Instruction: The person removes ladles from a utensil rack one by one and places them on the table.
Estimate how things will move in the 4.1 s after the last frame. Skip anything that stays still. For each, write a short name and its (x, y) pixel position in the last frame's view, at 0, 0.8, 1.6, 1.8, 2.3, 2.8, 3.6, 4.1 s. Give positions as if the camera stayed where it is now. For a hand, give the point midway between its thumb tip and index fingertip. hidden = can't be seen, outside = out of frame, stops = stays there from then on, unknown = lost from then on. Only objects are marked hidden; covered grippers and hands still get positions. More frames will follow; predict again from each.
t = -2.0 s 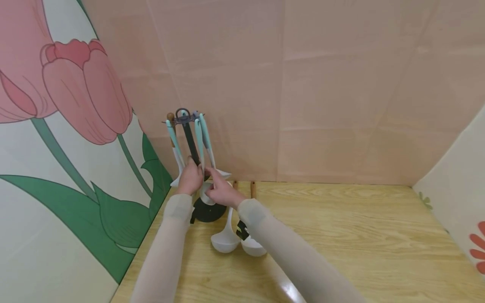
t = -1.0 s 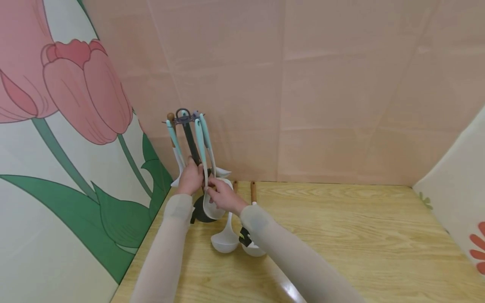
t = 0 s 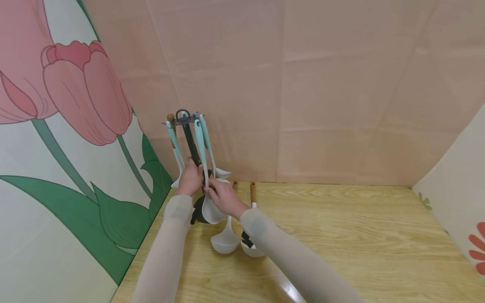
white ladle with teal handle: (206, 173) (208, 172) (209, 171) (208, 171) (211, 172) (213, 174) (222, 178) (229, 176)
right hand: (214, 188) (215, 187) (216, 187) (216, 187) (218, 189) (220, 191) (229, 194) (235, 192)

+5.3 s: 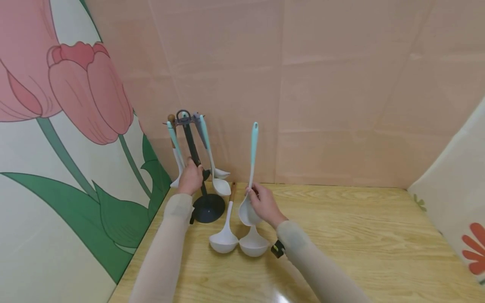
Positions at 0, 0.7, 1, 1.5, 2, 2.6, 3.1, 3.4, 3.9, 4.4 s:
white ladle with teal handle: (252, 175) (264, 181) (266, 186) (272, 194) (276, 203) (272, 217) (270, 220) stops
right hand: (255, 190) (268, 195) (272, 200) (279, 208) (284, 216) (285, 230) stops

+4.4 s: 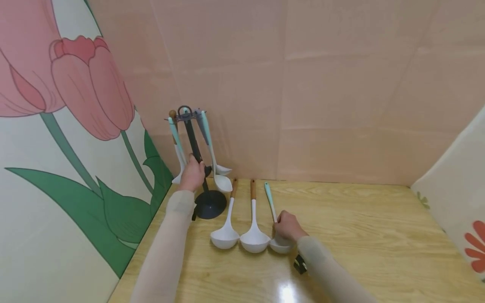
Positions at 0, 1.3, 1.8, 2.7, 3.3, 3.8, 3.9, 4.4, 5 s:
white ladle with teal handle: (274, 216) (259, 202) stops
right hand: (286, 224) (253, 200) (233, 188) (225, 179) (220, 179) (217, 179) (218, 178) (218, 176) (214, 178)

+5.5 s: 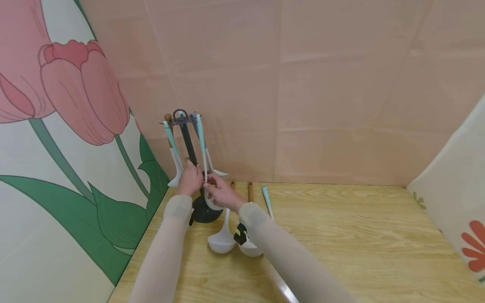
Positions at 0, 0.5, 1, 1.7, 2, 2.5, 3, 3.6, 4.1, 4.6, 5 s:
white ladle with teal handle: (205, 162) (207, 163) (207, 167) (201, 174) (200, 176) (201, 175) (202, 174) (203, 174) (204, 172) (209, 171) (216, 175)
right hand: (212, 183) (215, 185) (215, 189) (210, 195) (209, 196) (211, 195) (211, 194) (212, 193) (213, 192) (217, 192) (225, 195)

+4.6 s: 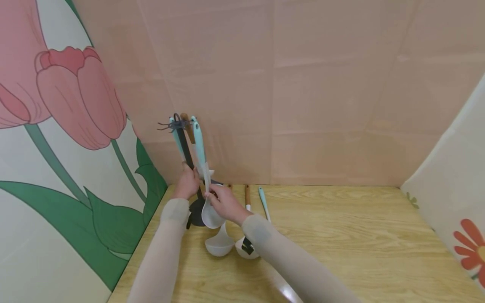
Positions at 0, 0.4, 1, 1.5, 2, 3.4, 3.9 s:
white ladle with teal handle: (205, 174) (212, 178) (223, 182) (238, 182) (250, 183) (289, 191) (296, 203)
right hand: (213, 195) (221, 198) (231, 202) (243, 202) (254, 203) (293, 206) (303, 215)

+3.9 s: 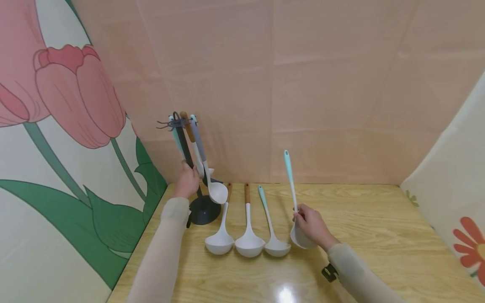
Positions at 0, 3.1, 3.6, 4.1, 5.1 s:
white ladle with teal handle: (295, 200) (281, 213) stops
right hand: (303, 213) (285, 210) (265, 202) (246, 195) (225, 190)

